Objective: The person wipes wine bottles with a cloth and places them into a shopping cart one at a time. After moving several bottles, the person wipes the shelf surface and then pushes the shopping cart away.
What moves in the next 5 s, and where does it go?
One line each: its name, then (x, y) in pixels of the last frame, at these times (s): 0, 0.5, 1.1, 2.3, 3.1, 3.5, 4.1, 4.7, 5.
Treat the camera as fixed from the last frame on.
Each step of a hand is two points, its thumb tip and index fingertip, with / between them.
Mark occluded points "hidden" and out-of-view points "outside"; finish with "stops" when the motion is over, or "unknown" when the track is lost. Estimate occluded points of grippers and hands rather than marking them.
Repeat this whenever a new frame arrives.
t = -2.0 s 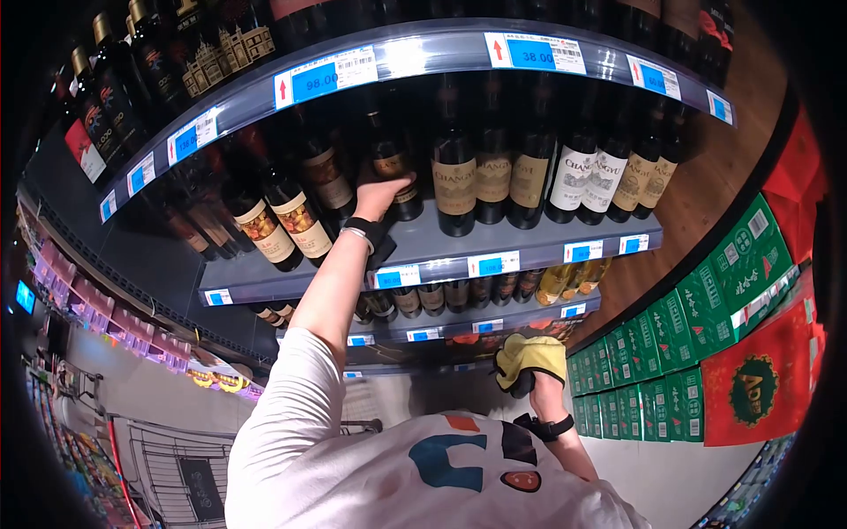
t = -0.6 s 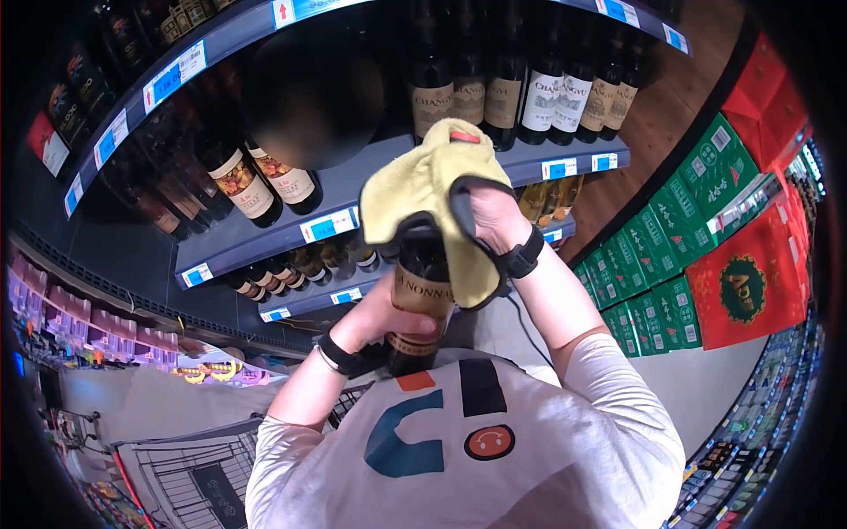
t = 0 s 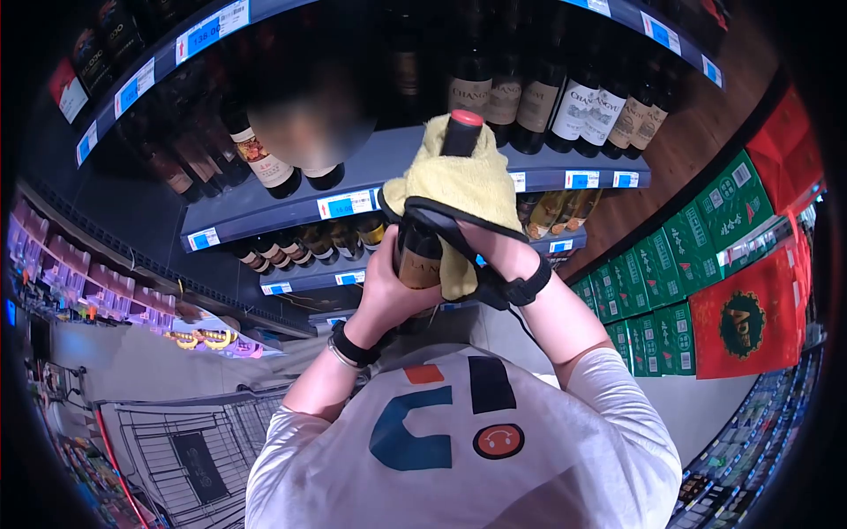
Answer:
yellow and gray cloth: (457, 196) (453, 217) (455, 219) (469, 189) (438, 232) (424, 259) (376, 291) (320, 330) (352, 295)
gold-labeled wine bottle: (426, 249) (426, 269) (408, 249) (434, 264) (423, 279) (347, 211) (242, 265) (220, 442) (289, 425)
left hand: (450, 288)/(419, 234) (446, 321)/(435, 260) (438, 301)/(415, 241) (448, 327)/(420, 264) (441, 325)/(430, 274) (394, 256)/(352, 203) (299, 264)/(254, 239) (223, 420)/(220, 427) (281, 413)/(291, 427)
right hand: (418, 202)/(415, 176) (428, 222)/(425, 193) (438, 236)/(426, 202) (430, 181)/(432, 151) (412, 236)/(401, 202) (389, 296)/(385, 251) (363, 300)/(351, 292) (323, 331)/(312, 317) (357, 303)/(350, 293)

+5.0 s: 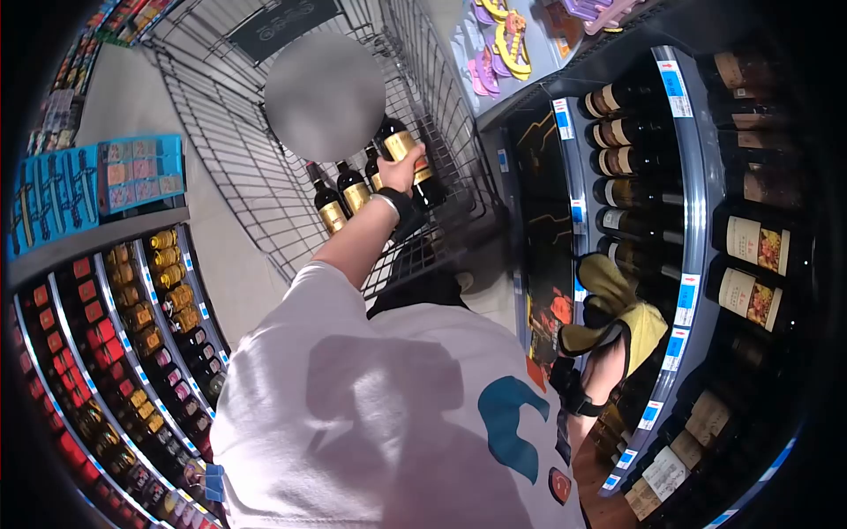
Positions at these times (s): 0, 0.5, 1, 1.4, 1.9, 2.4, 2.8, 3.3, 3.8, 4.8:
yellow and gray cloth: (618, 317) (610, 312) (605, 326) (631, 362) (619, 422) (584, 457) (596, 457) (615, 468) (660, 445) (688, 487)
gold-labeled wine bottle: (404, 156) (413, 162) (413, 164) (419, 171) stops
gold-labeled wine bottle: (750, 354) (750, 354) (750, 354) (750, 354) (750, 354) (748, 355) (747, 343) (733, 385) (675, 419) (655, 427)
left hand: (422, 146)/(396, 151) (436, 164)/(407, 170) (436, 171)/(400, 175) (450, 111)/(431, 85) (736, 407)/(761, 373) (741, 374)/(763, 357) (739, 362)/(755, 343) (739, 404)/(741, 388) (662, 424)/(690, 414) (626, 450)/(664, 425)
right hand: (612, 326)/(618, 311) (601, 329)/(606, 313) (590, 338)/(595, 330) (627, 347)/(634, 341) (623, 407)/(632, 404) (590, 455)/(592, 452) (600, 454)/(605, 450) (615, 451)/(629, 459) (673, 432)/(685, 439) (700, 475)/(711, 471)

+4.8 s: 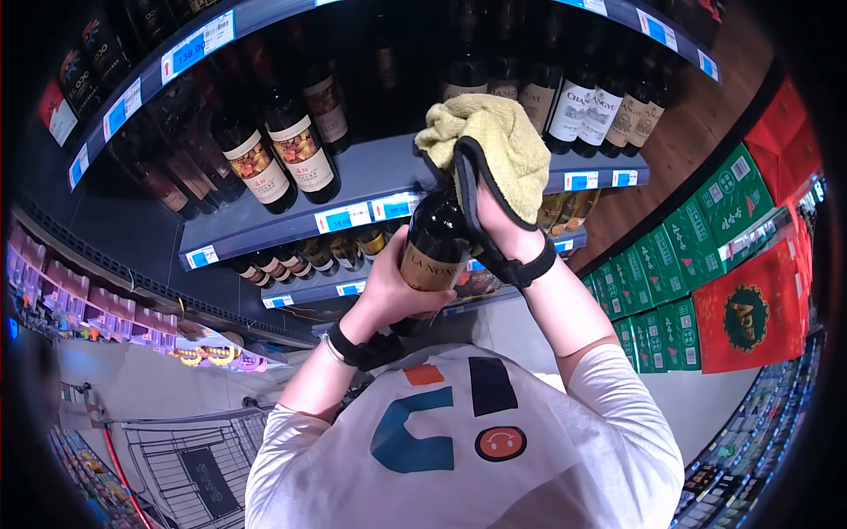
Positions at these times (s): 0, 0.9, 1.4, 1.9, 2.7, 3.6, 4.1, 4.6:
yellow and gray cloth: (487, 152) (468, 223) (419, 270) (335, 316) (318, 331) (349, 316) (351, 322) (355, 321)
gold-labeled wine bottle: (438, 245) (434, 245) (334, 200) (217, 314) (319, 463) (328, 459) (325, 448) (329, 447)
left hand: (452, 296)/(429, 235) (457, 283)/(420, 239) (387, 234)/(356, 193) (268, 322)/(198, 318) (317, 454)/(325, 464) (331, 447)/(339, 469) (330, 435)/(331, 458) (333, 435)/(335, 454)
right hand: (450, 150)/(447, 123) (443, 238)/(443, 196) (384, 278)/(393, 223) (332, 351)/(317, 328) (316, 322)/(312, 323) (349, 307)/(344, 302) (349, 313)/(344, 309) (355, 311)/(350, 306)

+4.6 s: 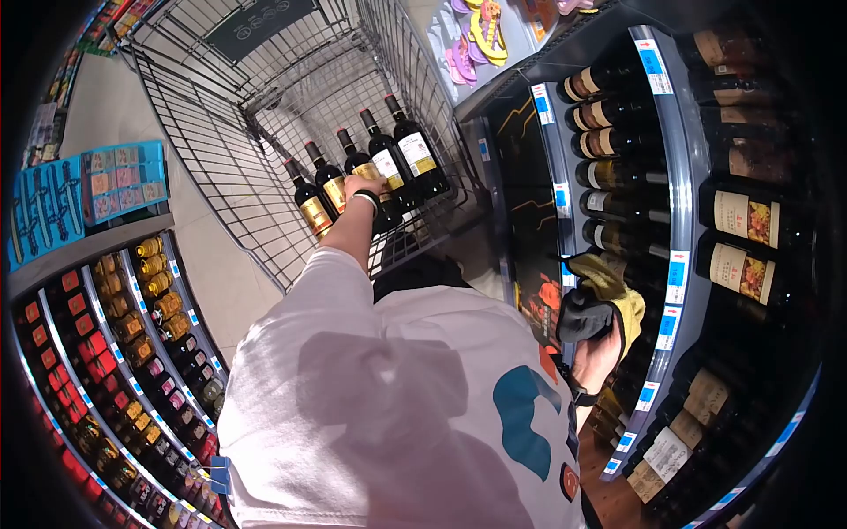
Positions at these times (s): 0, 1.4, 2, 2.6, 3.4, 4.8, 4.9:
yellow and gray cloth: (600, 302) (598, 300) (595, 292) (595, 301) (621, 421) (620, 431) (636, 424)
gold-labeled wine bottle: (756, 331) (756, 331) (756, 331) (756, 331) (756, 331) (736, 362) (719, 379)
left hand: (384, 181)/(354, 181) (381, 183)/(360, 186) (382, 183)/(358, 185) (379, 180)/(354, 180) (738, 372)/(751, 335) (730, 383)/(737, 350) (708, 404)/(718, 370)
right hand: (615, 312)/(614, 296) (614, 312)/(612, 294) (611, 305)/(609, 288) (584, 324)/(587, 306) (624, 402)/(634, 407) (624, 413)/(634, 413) (631, 403)/(641, 401)

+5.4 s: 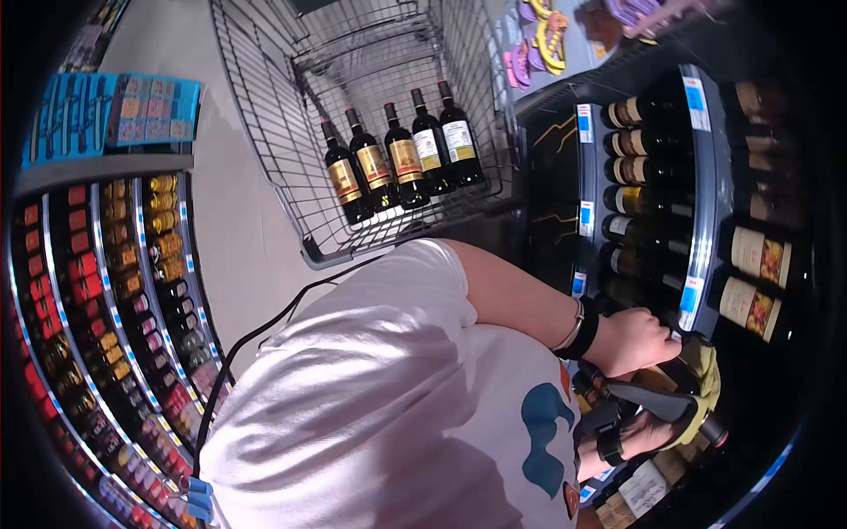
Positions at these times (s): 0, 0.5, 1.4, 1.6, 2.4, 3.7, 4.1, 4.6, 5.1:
yellow and gray cloth: (682, 386) (711, 397) (637, 385) (648, 403) (715, 362) hidden hidden (700, 361) (712, 340)
gold-labeled wine bottle: (642, 374) (640, 369) (742, 405) (734, 393) (602, 176) (637, 200) (637, 204) (614, 195) (623, 202)
left hand: (631, 367)/(656, 351) (602, 391)/(637, 348) (705, 423)/(748, 380) (699, 407)/(743, 377) (578, 187)/(569, 124) (606, 213)/(592, 159) (600, 219)/(594, 162) (577, 216)/(581, 163) (578, 226)/(590, 174)
right hand: (685, 409)/(689, 401) (712, 395)/(731, 391) (626, 372)/(650, 358) (644, 389)/(667, 381) (715, 365)/(724, 361) (729, 324)/(721, 327) (713, 332)/(704, 334) (690, 366)/(684, 373) (687, 367)/(700, 344)

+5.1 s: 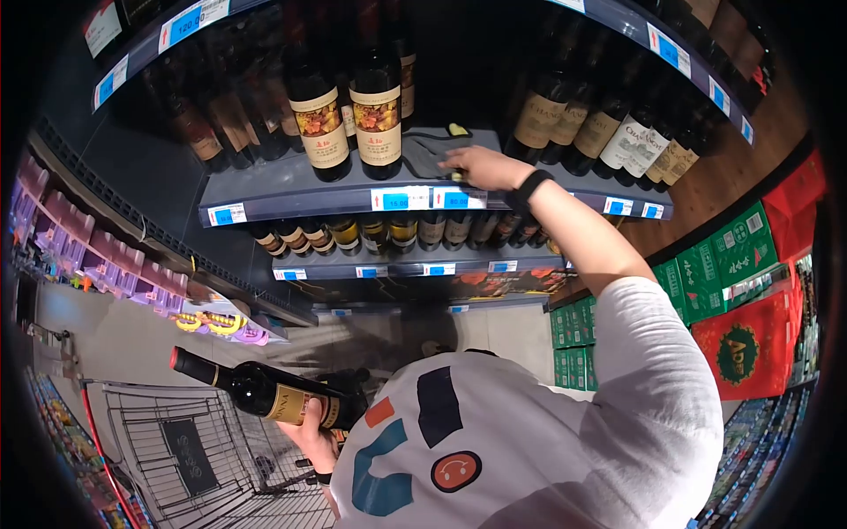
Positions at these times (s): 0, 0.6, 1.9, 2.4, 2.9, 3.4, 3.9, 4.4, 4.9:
yellow and gray cloth: (433, 151) (466, 213) (586, 238) (605, 252) (599, 250) (467, 259) (400, 316) (411, 326) (378, 345)
gold-labeled wine bottle: (278, 395) (261, 327) (488, 87) (466, 67) hidden hidden hidden hidden hidden
left hand: (312, 403)/(282, 385) (305, 340)/(280, 320) (511, 104)/(483, 75) (482, 76)/(477, 61) (498, 82)/(478, 82) (396, 342)/(378, 327) (327, 434)/(333, 445) (326, 414)/(327, 442) (334, 422)/(333, 435)
right hand: (468, 175)/(441, 164) (499, 195)/(481, 173) (587, 238)/(586, 227) (609, 253)/(613, 243) (621, 242)/(611, 229) (506, 249)/(486, 225) (417, 289)/(400, 279) (424, 307)/(414, 284) (379, 331)/(377, 303)

